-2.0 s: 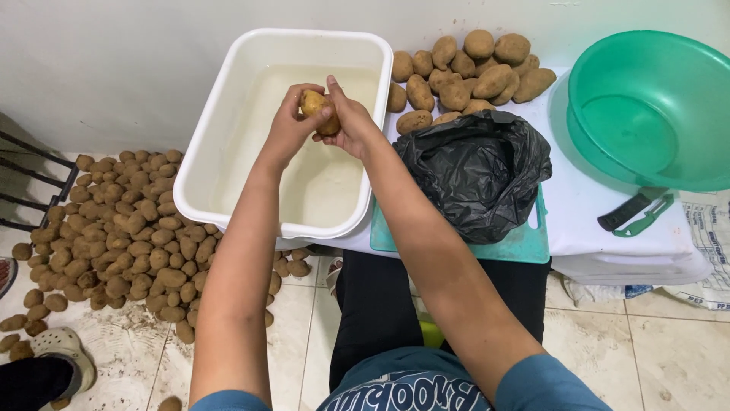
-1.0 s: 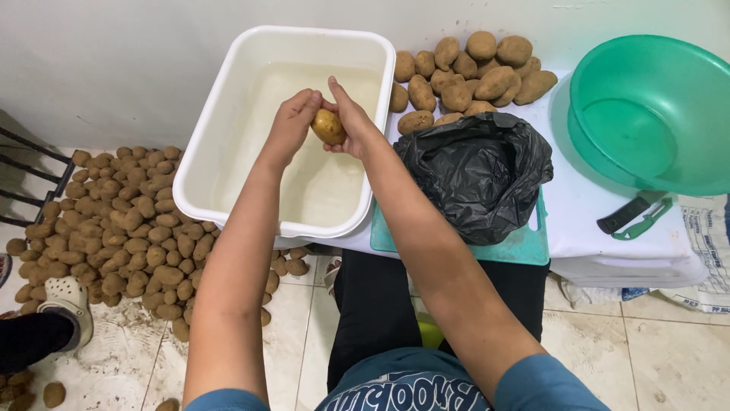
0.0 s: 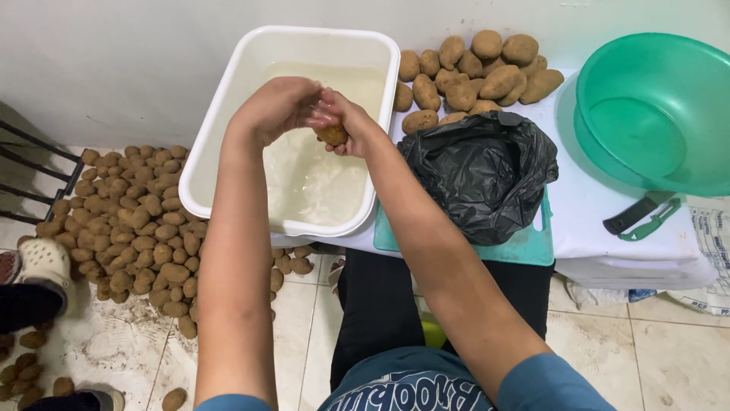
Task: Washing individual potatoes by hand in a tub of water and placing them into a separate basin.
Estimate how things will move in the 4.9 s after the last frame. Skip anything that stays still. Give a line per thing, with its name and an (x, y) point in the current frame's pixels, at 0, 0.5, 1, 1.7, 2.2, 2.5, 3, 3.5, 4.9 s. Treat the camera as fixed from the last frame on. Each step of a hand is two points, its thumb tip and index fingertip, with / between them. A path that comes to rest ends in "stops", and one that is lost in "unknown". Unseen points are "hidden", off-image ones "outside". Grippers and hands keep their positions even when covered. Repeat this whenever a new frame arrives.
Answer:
yellow-brown potato: (331, 130) (328, 122) (330, 123) (325, 119) (328, 126) (331, 118) (333, 107) stops
left hand: (329, 84)/(335, 101) (287, 121)/(276, 123) (309, 82)/(318, 97) (289, 151)/(273, 150) (330, 81)/(333, 96) (326, 89)/(325, 86) (345, 106)/(344, 94) (349, 110)/(332, 85) (344, 99)/(325, 98)
right hand: (323, 87)/(317, 114) (327, 90)/(319, 115) (328, 93)/(320, 114) (317, 98)/(320, 108) (325, 100)/(325, 106) (329, 93)/(326, 102) (340, 78)/(317, 103) (343, 75)/(331, 116) (352, 72)/(348, 102)

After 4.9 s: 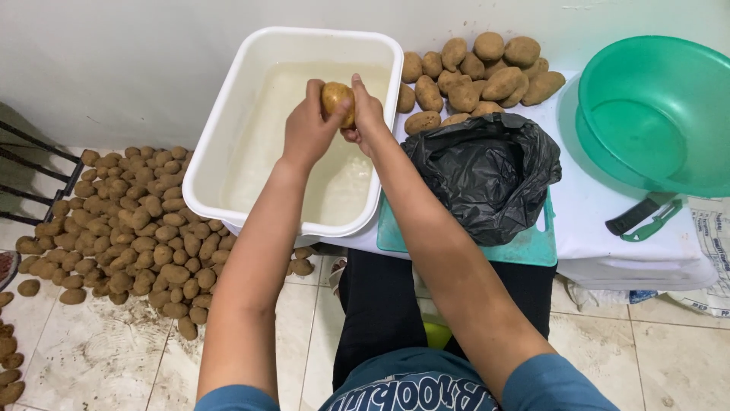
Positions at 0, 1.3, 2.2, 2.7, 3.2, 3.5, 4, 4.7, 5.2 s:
yellow-brown potato: (338, 104) (304, 110) (307, 108) (310, 111) (311, 106) (302, 104) (307, 127) (302, 122) (324, 121)
left hand: (347, 100)/(328, 99) (290, 98)/(308, 115) (291, 88)/(304, 104) (292, 90)/(304, 106) (293, 85)/(300, 101) (277, 85)/(286, 97) (291, 113)/(305, 131) (291, 111)/(300, 128) (314, 96)/(317, 112)
right hand: (354, 74)/(350, 103) (314, 95)/(303, 91) (314, 111)/(311, 94) (314, 112)/(313, 95) (321, 115)/(322, 96) (339, 169)/(340, 165) (320, 107)/(313, 99) (309, 115)/(305, 104) (327, 96)/(325, 101)

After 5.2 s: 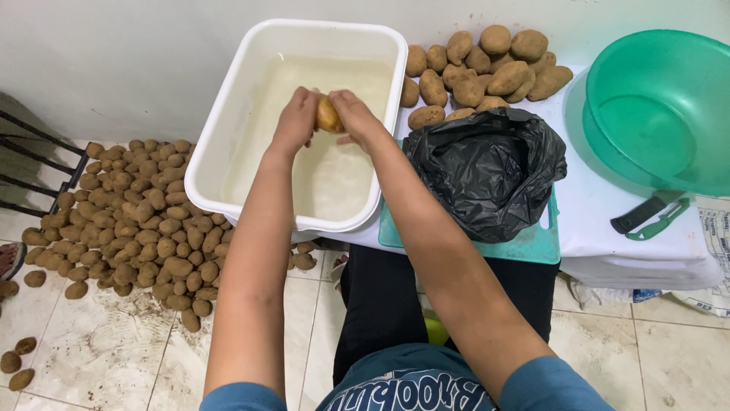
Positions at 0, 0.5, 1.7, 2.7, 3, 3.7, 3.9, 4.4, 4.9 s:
yellow-brown potato: (327, 114) (333, 157) (339, 108) (345, 104) (346, 108) (331, 106) (332, 101) (351, 103) (352, 109)
left hand: (317, 89)/(320, 105) (305, 143)/(303, 156) (346, 105)/(344, 93) (339, 85)/(341, 89) (352, 101)/(354, 92) (296, 63)/(285, 102) (286, 61)/(301, 85) (347, 100)/(360, 87) (356, 100)/(356, 96)
right hand: (330, 89)/(328, 94) (331, 176)/(336, 151) (348, 64)/(333, 93) (349, 52)/(333, 91) (361, 51)/(349, 88) (327, 63)/(320, 101) (341, 56)/(317, 85) (349, 53)/(344, 80) (350, 54)/(343, 99)

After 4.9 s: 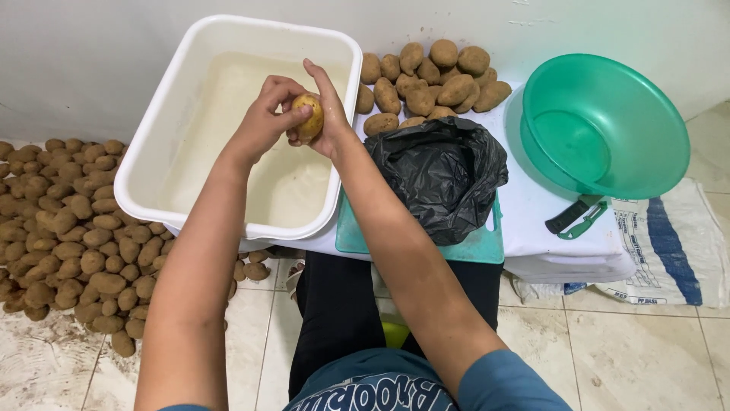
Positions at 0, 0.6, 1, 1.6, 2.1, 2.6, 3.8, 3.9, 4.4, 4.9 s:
yellow-brown potato: (306, 118) (293, 114) (291, 139) (285, 120) (267, 124) (285, 99) (279, 111) (278, 106) (288, 120) (278, 109)
left hand: (310, 108)/(310, 104) (246, 139)/(240, 141) (274, 105)/(284, 113) (274, 95)/(263, 109) (244, 91)/(255, 114) (270, 78)/(267, 111) (263, 84)/(269, 109) (251, 73)/(262, 108) (269, 102)/(277, 114) (290, 106)/(277, 111)
right hand: (303, 61)/(296, 107) (302, 71)/(289, 99) (278, 107)/(281, 116) (279, 72)/(284, 111) (262, 90)/(267, 116) (297, 62)/(286, 87) (288, 83)/(283, 88) (293, 79)/(292, 83) (286, 98)/(290, 104) (293, 84)/(284, 97)

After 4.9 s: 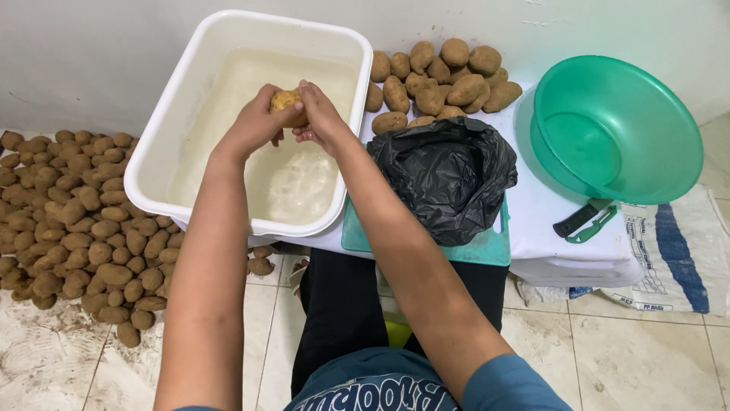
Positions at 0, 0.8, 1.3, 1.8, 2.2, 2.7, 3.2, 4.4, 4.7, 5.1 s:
yellow-brown potato: (287, 107) (286, 93) (292, 120) (296, 121) (297, 117) (302, 101) (303, 127) (290, 104) (295, 109) (296, 105)
left hand: (300, 105)/(286, 109) (264, 64)/(281, 68) (233, 57)/(254, 67) (283, 75)/(289, 91) (301, 91)/(304, 105) (265, 84)/(261, 99) (279, 97)/(287, 106) (295, 91)/(296, 77) (295, 95)/(288, 93) (273, 139)/(261, 144)
right hand: (303, 82)/(293, 95) (275, 86)/(277, 74) (289, 136)/(284, 114) (305, 141)/(290, 93) (280, 138)/(293, 92) (291, 96)/(300, 73) (287, 127)/(302, 111) (284, 81)/(290, 91) (280, 87)/(300, 93) (290, 77)/(307, 94)

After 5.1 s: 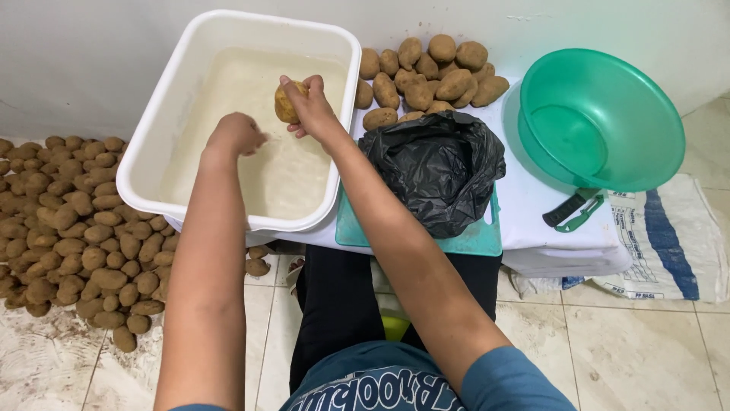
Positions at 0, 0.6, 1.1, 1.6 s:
left hand: (268, 138)/(256, 144) (216, 60)/(222, 58) (268, 77)/(274, 80) (301, 100)/(297, 85)
right hand: (284, 76)/(301, 93) (267, 105)/(283, 91) (276, 95)/(280, 88) (304, 77)/(294, 88)

